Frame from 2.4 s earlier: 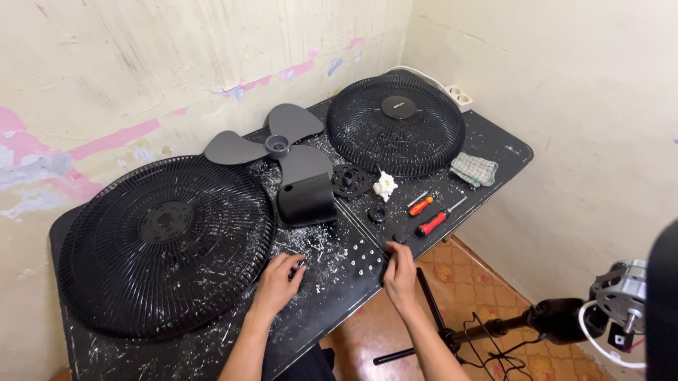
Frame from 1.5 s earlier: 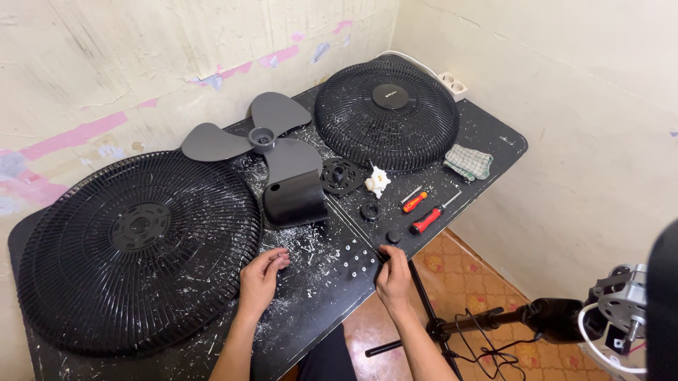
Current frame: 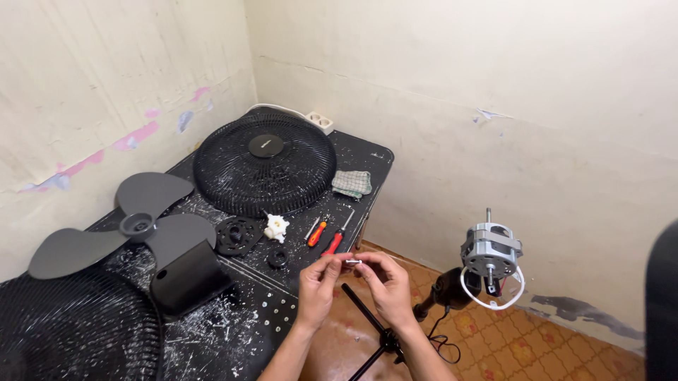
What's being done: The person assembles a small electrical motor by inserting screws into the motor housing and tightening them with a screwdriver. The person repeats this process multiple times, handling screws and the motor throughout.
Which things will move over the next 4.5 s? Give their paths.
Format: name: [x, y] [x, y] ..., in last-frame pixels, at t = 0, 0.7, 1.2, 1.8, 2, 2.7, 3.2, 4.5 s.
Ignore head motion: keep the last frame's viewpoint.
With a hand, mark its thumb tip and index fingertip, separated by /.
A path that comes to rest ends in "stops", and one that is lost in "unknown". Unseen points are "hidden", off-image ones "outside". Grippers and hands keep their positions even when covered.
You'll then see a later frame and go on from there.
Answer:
long silver screw: [353, 261] [403, 279] [463, 283] [485, 308] [489, 313] [500, 313] [511, 331] [522, 316]
left hand: [339, 262]/[350, 256] [397, 282]/[400, 277] [447, 281]/[456, 282] [440, 263]/[500, 251] [446, 262]/[504, 248] [450, 264]/[516, 252] [467, 277]/[536, 274] [504, 299]/[540, 287]
right hand: [360, 266]/[357, 258] [407, 283]/[406, 272] [468, 289]/[461, 284] [486, 316]/[490, 303] [503, 326]/[506, 306] [508, 370]/[515, 342] [516, 346]/[517, 329] [527, 329]/[531, 316]

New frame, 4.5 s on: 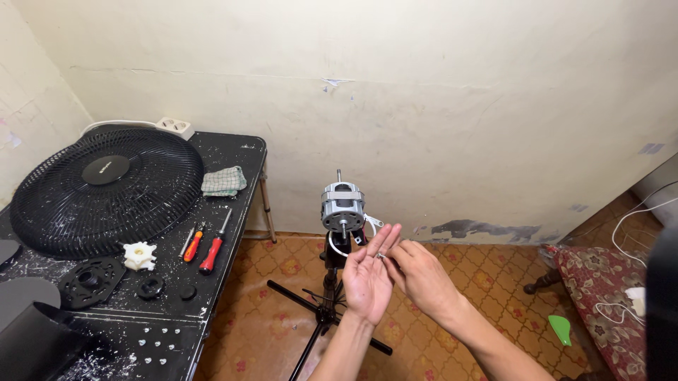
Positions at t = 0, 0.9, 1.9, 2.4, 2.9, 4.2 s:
long silver screw: [381, 256] hidden [367, 280] [354, 276] [353, 279] hidden
left hand: [363, 247]/[390, 225] [360, 241]/[371, 236] [323, 246]/[375, 224] [308, 246]/[361, 216] [307, 248]/[361, 221] [328, 247]/[377, 232]
right hand: [388, 265]/[388, 253] [383, 273]/[387, 262] [378, 284]/[376, 274] [383, 295]/[377, 278] [380, 299]/[376, 286] [366, 290]/[363, 276]

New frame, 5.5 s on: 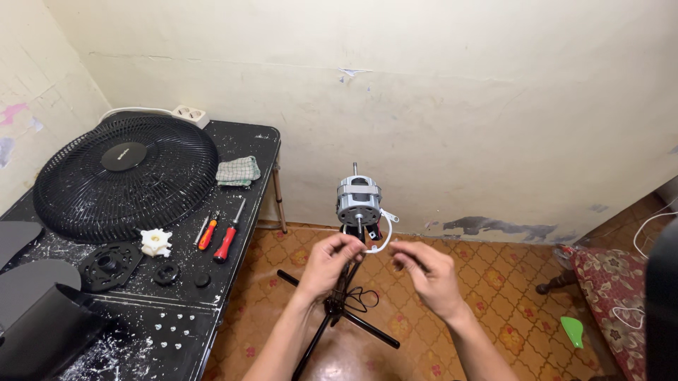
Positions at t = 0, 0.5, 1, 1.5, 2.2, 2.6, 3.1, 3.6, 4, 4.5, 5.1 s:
silver electric fan motor: [358, 199] [358, 199] [351, 195] [348, 195] [350, 196] [354, 194] [361, 196] [367, 196] [372, 193] stops
left hand: [358, 245]/[363, 246] [334, 206]/[339, 205] [325, 190]/[329, 187] [332, 189]/[339, 190] [334, 190]/[341, 192] [335, 195]/[340, 196] [347, 207]/[347, 205] [350, 209]/[351, 207] [350, 202]/[350, 198] [357, 202]/[356, 197] [369, 212]/[360, 197]
right hand: [399, 257]/[393, 245] [392, 227]/[387, 221] [345, 222]/[349, 214] [340, 210]/[342, 201] [344, 212]/[344, 204] [350, 208]/[354, 202] [368, 213]/[370, 206] [372, 221]/[372, 209] [372, 214]/[376, 202] stops

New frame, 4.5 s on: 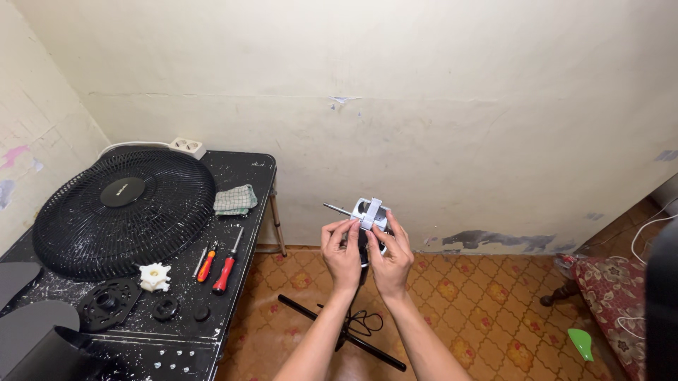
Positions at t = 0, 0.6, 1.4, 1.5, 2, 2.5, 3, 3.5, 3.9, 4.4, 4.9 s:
silver electric fan motor: [371, 215] [373, 214] [372, 216] [373, 217] [371, 217] [368, 221] stops
red and orange screwdriver: [206, 265] [206, 265] [206, 265] [206, 265] [206, 265] [206, 265] [206, 265] [208, 263] [207, 255] [272, 227] [331, 231]
left hand: [356, 225]/[355, 220] [369, 235]/[359, 220] [370, 234]/[360, 221] [368, 234]/[360, 221] [364, 232]/[363, 225] [335, 251]/[332, 246] [222, 268]/[221, 263] [212, 273]/[201, 270] [210, 261]/[200, 261] [272, 227]/[283, 223] [333, 233]/[339, 226]
right hand: [371, 235]/[375, 224] [376, 234]/[378, 223] [378, 232]/[364, 211] [377, 230]/[358, 213] stops

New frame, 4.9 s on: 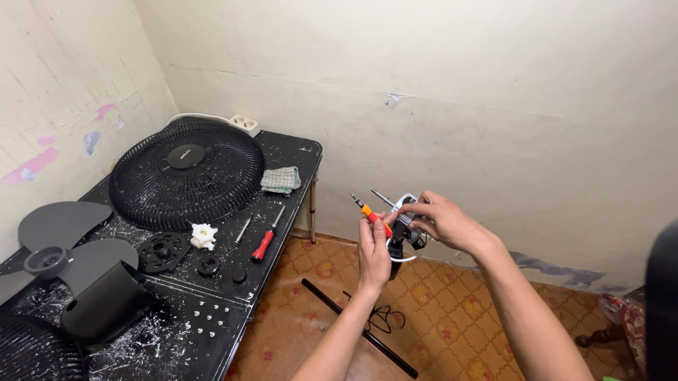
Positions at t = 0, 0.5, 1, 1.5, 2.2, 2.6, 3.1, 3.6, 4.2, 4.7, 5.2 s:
silver electric fan motor: [408, 215] [416, 208] [421, 207] [423, 207] [425, 207] [422, 207] [422, 207] [422, 207] [420, 208] [418, 206] [415, 204]
red and orange screwdriver: [374, 218] [388, 212] [393, 212] [394, 212] [398, 213] [454, 226] [451, 243] [453, 242] [452, 234] [447, 241] [450, 230]
left hand: [377, 220]/[383, 216] [392, 214]/[393, 212] [398, 214]/[398, 212] [400, 214]/[400, 212] [389, 214]/[401, 209] [417, 226]/[402, 205] [419, 221]/[402, 203] [418, 219]/[404, 205] [415, 222]/[399, 202] [413, 221]/[399, 206] [411, 220]/[396, 210]
right hand: [411, 227]/[400, 210] [420, 221]/[416, 203] [426, 227]/[428, 213] [405, 243]/[416, 221] [400, 228]/[410, 213] [454, 238]/[457, 230] [455, 254]/[460, 242] [456, 253]/[460, 241] [462, 244]/[459, 233] [451, 251]/[451, 241] [456, 243]/[462, 230]

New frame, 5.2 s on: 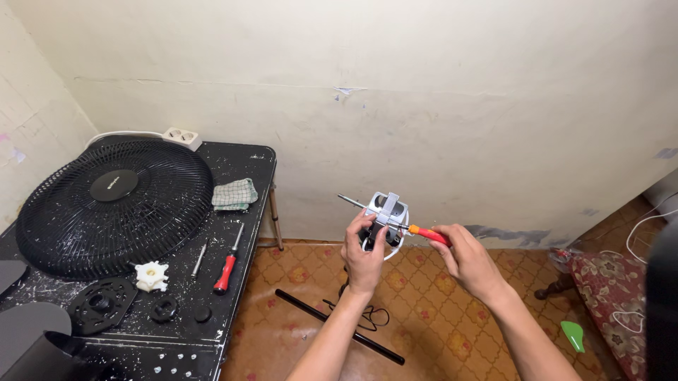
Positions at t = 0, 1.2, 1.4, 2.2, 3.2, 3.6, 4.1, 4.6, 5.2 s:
left hand: [384, 228]/[368, 220] [383, 232]/[367, 227] stops
right hand: [434, 245]/[437, 230] [428, 255]/[436, 241] [430, 256]/[432, 242] [441, 252]/[441, 235] [445, 249]/[429, 233] [430, 257]/[425, 240] [429, 257]/[431, 241] [425, 256]/[426, 241] [425, 251]/[431, 235]

